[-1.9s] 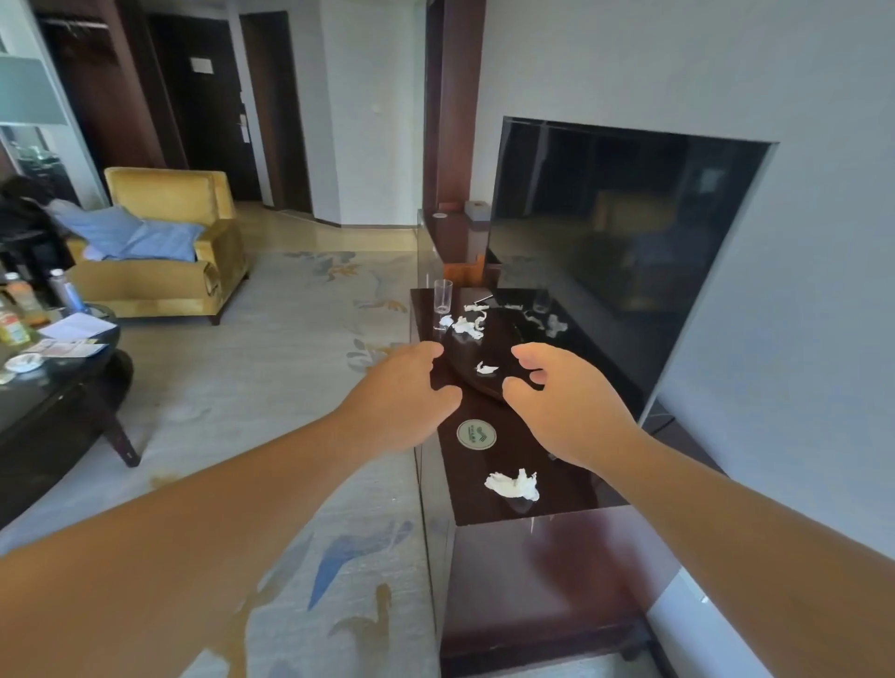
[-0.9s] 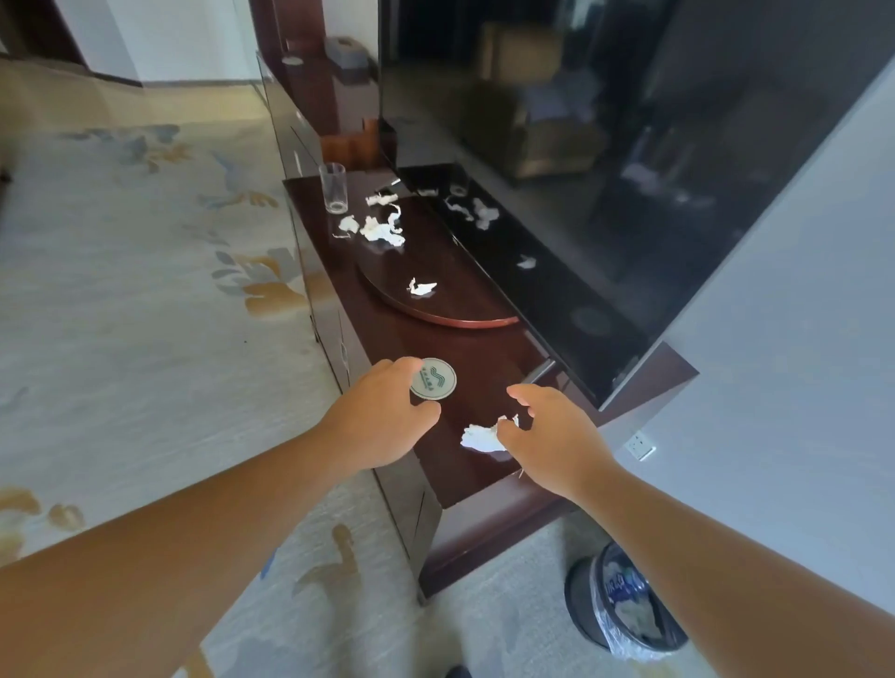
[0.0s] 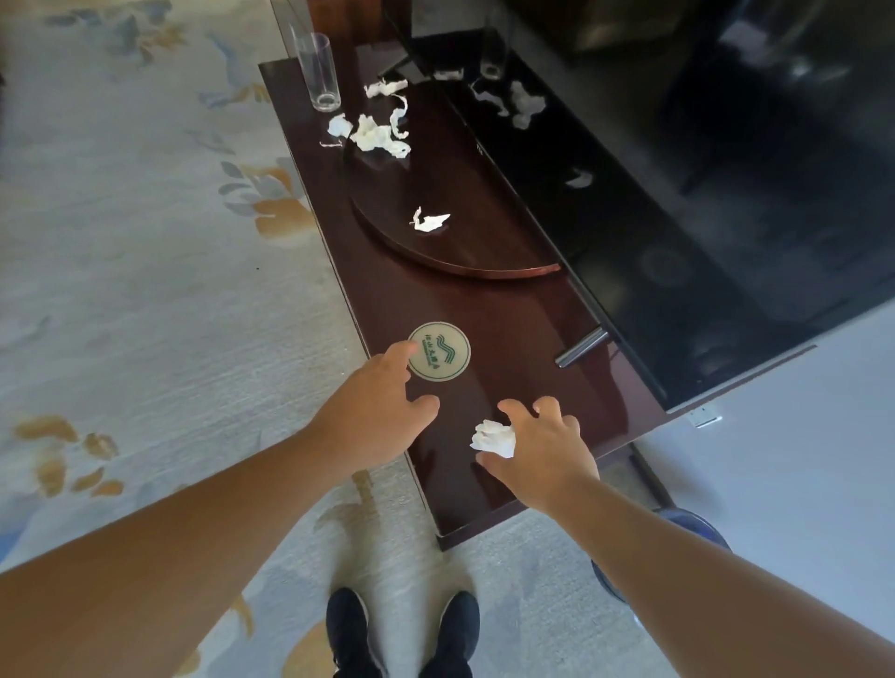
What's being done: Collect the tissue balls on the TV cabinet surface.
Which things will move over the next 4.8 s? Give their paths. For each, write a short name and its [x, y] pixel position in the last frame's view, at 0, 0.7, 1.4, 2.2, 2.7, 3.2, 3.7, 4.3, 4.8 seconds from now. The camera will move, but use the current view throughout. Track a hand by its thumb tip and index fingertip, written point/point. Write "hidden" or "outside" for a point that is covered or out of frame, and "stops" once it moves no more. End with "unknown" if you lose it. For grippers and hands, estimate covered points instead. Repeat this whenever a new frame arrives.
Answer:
crumpled white tissue wad: [495, 439] [478, 375] [454, 286] [412, 195] [437, 190] hidden hidden hidden hidden
small twisted tissue scrap: [429, 221] [429, 221] [429, 221] [429, 221] [429, 221] [420, 218] [405, 192] [387, 100] hidden
left hand: [435, 390]/[417, 334] [416, 361]/[394, 295] [330, 204]/[302, 119] [264, 121]/[270, 73] [314, 87]/[317, 54] [325, 115]/[344, 99] [311, 97]/[331, 83] [296, 43]/[312, 28] [314, 60]/[339, 52]
right hand: [478, 450]/[500, 400] [509, 409]/[488, 417] [466, 301]/[427, 273] [405, 194]/[394, 169] [439, 187]/[428, 163] [425, 223]/[432, 194] [409, 192]/[403, 189] [374, 99]/[384, 99] [376, 104]/[397, 107]

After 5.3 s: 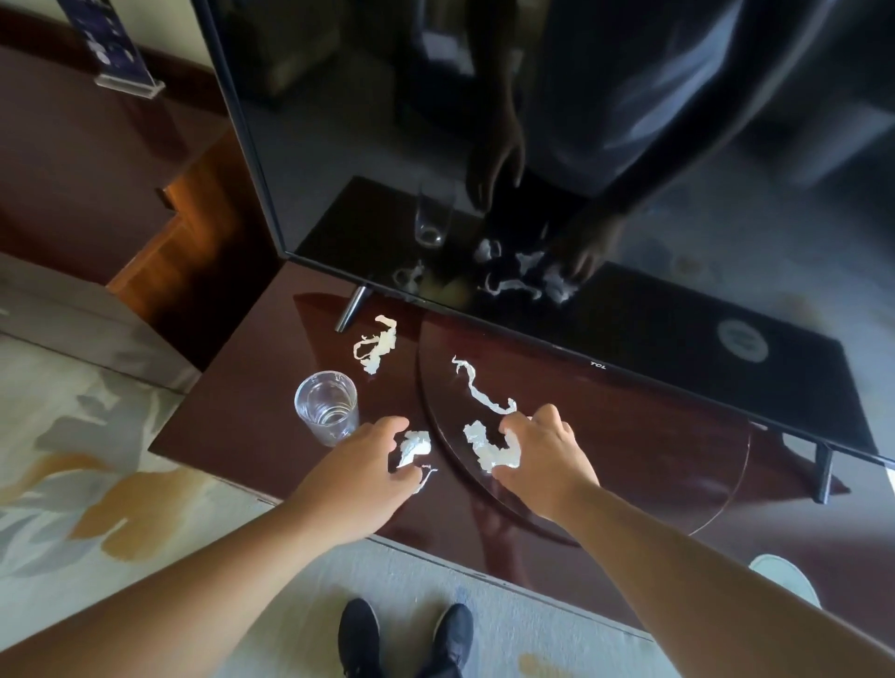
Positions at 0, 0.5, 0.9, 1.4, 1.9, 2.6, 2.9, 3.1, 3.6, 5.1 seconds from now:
ragged white tissue clump: [494, 449] [522, 427] [580, 417] [580, 443] [580, 443] hidden hidden hidden hidden hidden
small white tissue wad: [414, 446] [414, 446] [414, 446] [424, 447] [421, 465] hidden hidden hidden hidden hidden
left hand: [418, 455]/[410, 405] [425, 467]/[415, 420] [427, 467]/[421, 424] [435, 485]/[426, 440] [410, 460]/[419, 459] [442, 415]/[449, 434] [428, 414]/[446, 426] [428, 415]/[447, 426] [432, 407]/[456, 416] [432, 403]/[457, 391]
right hand: [492, 462]/[499, 424] [552, 450]/[541, 437] [578, 418]/[590, 443] [581, 441]/[567, 451] [575, 444]/[560, 438] [530, 439]/[530, 401] [524, 442]/[528, 418] [525, 439]/[526, 431] [524, 401]/[515, 405] [500, 382]/[477, 377]

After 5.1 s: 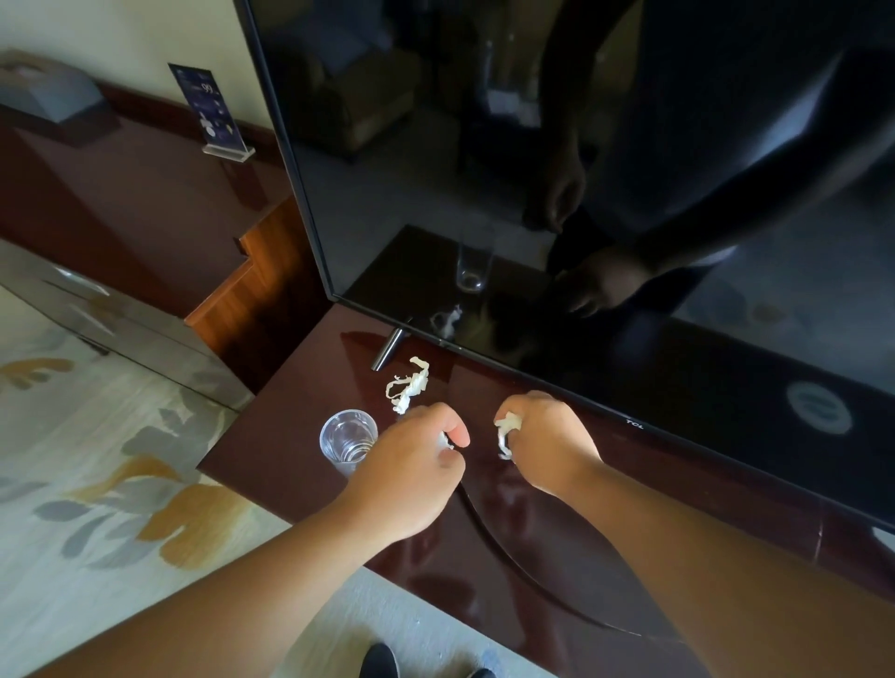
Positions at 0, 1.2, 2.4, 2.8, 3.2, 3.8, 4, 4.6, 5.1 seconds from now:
long twisted tissue strip: [505, 438] [468, 405] [461, 406] [464, 403] [508, 411] [660, 505] [727, 592] hidden hidden
twisted off-white tissue: [408, 384] [410, 378] [422, 374] [426, 346] [451, 340] hidden hidden hidden hidden
left hand: [442, 451]/[467, 442] [411, 363]/[413, 351] [401, 386]/[401, 389] [401, 357]/[428, 354] [473, 347]/[433, 377] [588, 422]/[621, 460] [704, 495]/[658, 526] outside unknown
right hand: [520, 434]/[497, 427] [483, 372]/[464, 379] [479, 379]/[460, 385] [479, 372]/[462, 379] [518, 371]/[505, 381] [682, 460]/[664, 459] [755, 541]/[741, 550] outside unknown

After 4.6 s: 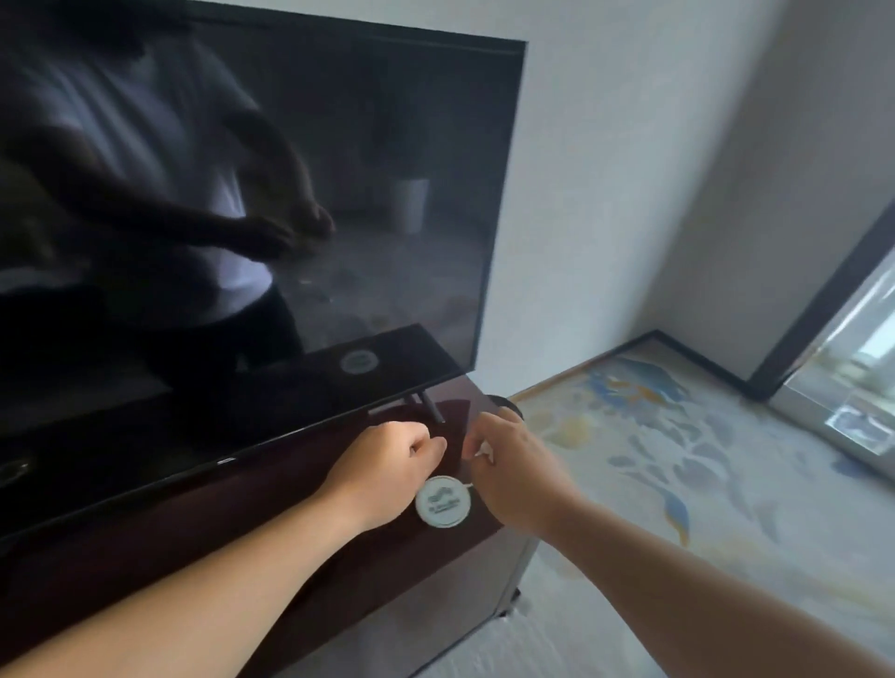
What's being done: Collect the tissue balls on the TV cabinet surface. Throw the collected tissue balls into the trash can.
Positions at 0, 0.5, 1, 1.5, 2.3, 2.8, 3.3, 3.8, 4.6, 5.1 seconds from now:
twisted off-white tissue: hidden hidden hidden hidden hidden [520, 325] [500, 389] hidden hidden hidden
left hand: [441, 432]/[403, 464] [616, 387]/[595, 406] [624, 319]/[610, 326] [618, 299]/[611, 307] [557, 297]/[563, 293] [518, 332]/[522, 322] [499, 392]/[498, 388] [497, 408]/[486, 408] [515, 302]/[499, 299] [550, 240]/[531, 231]
right hand: [475, 447]/[468, 458] [658, 398]/[647, 393] [667, 328]/[653, 321] [648, 302]/[641, 297] [587, 292]/[572, 287] [539, 319]/[527, 315] [511, 381]/[501, 380] [503, 405]/[493, 400] [521, 293]/[506, 290] [563, 228]/[545, 222]

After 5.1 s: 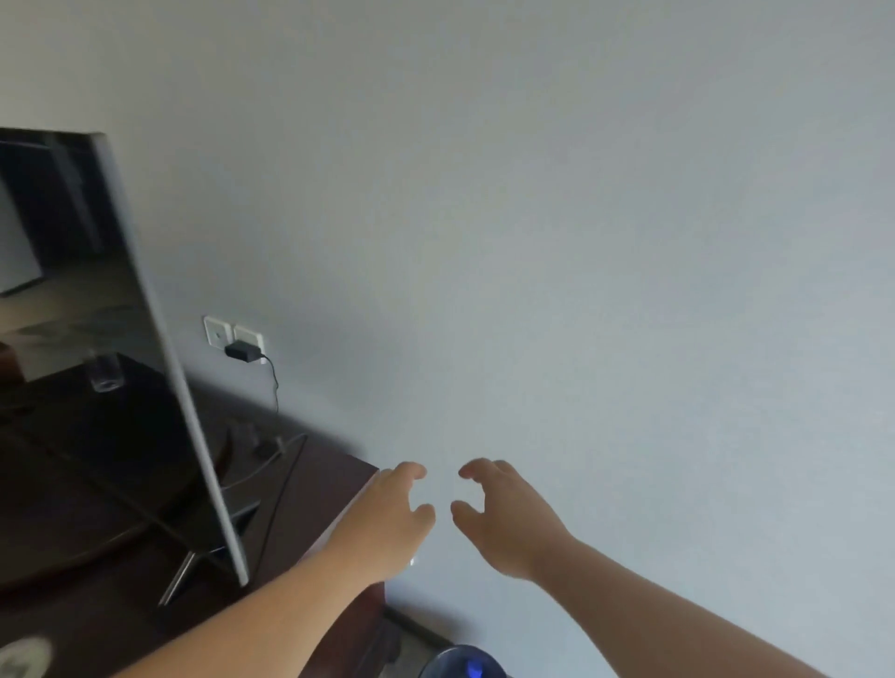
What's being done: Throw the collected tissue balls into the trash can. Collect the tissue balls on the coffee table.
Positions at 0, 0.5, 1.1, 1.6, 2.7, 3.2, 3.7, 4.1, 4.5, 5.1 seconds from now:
left hand: [426, 498]/[427, 459] [354, 528]/[352, 469] outside/[161, 591] unknown
right hand: [453, 495]/[458, 461] [379, 525]/[387, 469] outside/[199, 580] unknown

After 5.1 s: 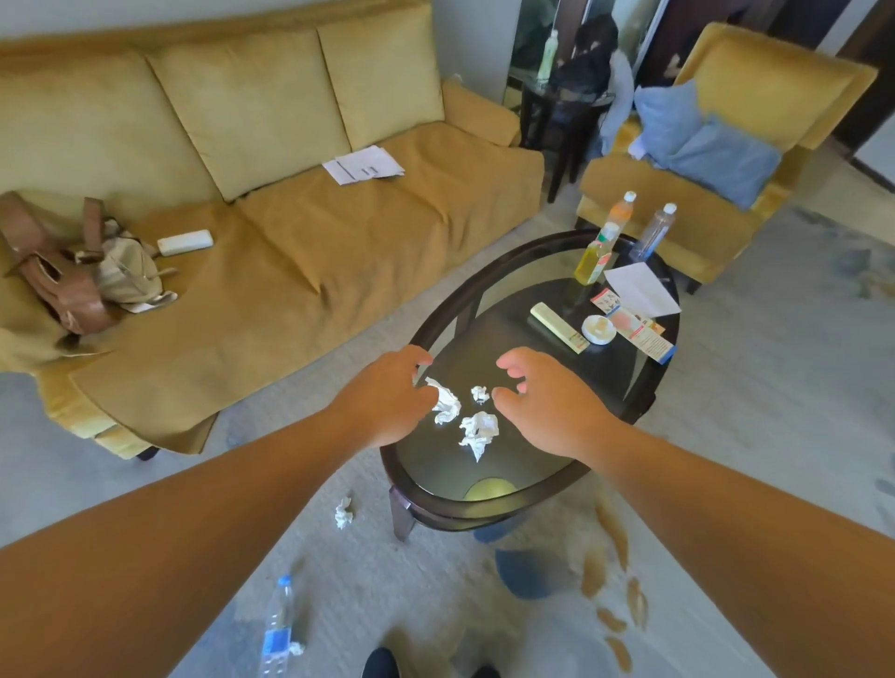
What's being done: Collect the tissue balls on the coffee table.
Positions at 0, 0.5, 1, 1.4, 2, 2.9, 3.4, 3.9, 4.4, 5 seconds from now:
large curled white tissue: [445, 401] [445, 401] [445, 401] [445, 401] [445, 401] [448, 400] [446, 410] [443, 398] [444, 401] [429, 434]
left hand: [432, 383]/[431, 352] [459, 365]/[450, 347] [444, 387]/[438, 367] [429, 409]/[428, 385] [419, 415]/[425, 408] [444, 405]/[452, 388] [446, 408]/[446, 405] [444, 394]/[447, 390] [457, 393]/[447, 398] [441, 424]/[434, 431]
right hand: [496, 383]/[497, 358] [510, 366]/[506, 348] [486, 384]/[488, 371] [472, 404]/[475, 392] [476, 413]/[479, 402] [491, 413]/[493, 399] [488, 427]/[490, 412] [484, 411]/[485, 397] [487, 426]/[486, 411] [478, 446]/[476, 446]

